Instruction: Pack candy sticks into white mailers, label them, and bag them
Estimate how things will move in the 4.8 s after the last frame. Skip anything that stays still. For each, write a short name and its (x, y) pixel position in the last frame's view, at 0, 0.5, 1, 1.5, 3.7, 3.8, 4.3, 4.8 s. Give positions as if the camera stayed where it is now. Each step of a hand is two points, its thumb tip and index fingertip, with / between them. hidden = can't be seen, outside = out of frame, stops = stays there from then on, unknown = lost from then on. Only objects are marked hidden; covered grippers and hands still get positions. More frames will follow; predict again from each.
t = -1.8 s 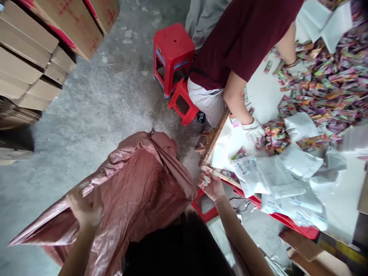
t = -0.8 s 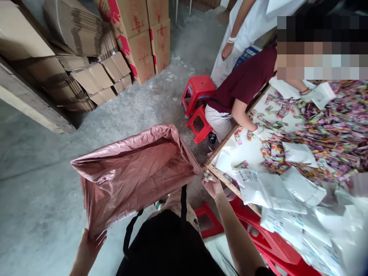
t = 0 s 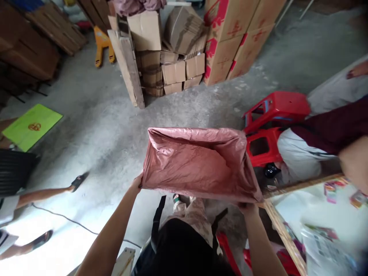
reddish-brown woven sack on a metal frame: (198, 165) (198, 163) (197, 163) (194, 165) (192, 139) stops
bunch of labeled white mailers: (331, 251) (331, 251) (331, 251) (331, 251) (331, 251) (331, 251) outside outside
left hand: (146, 170)/(148, 174) (145, 168)/(146, 175) (146, 166)/(149, 173) (139, 168)/(144, 174) (261, 253)/(251, 237) outside/(285, 262) outside outside

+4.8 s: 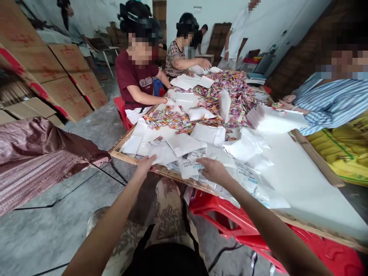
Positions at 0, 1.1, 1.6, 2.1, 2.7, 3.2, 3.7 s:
bunch of labeled white mailers: (167, 150) hidden hidden (182, 158) (196, 155) (55, 170) hidden
bunch of padded white mailers: (244, 180) (247, 179) (279, 155) (248, 171) (253, 180) (179, 141) outside
right hand: (204, 169)/(196, 161) (200, 168)/(199, 155) (278, 166)/(276, 163) (257, 187)/(253, 183) (247, 191)/(245, 190) unknown

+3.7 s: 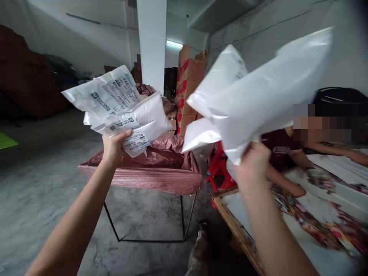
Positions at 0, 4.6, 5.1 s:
right hand: (251, 129)/(242, 117) outside outside

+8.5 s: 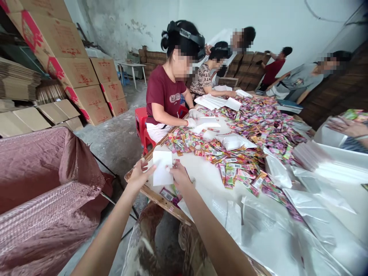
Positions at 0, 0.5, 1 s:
stack of shipping labels: (162, 168) (172, 228) outside
right hand: (164, 165)/(169, 163) (180, 241)/(184, 209) unknown

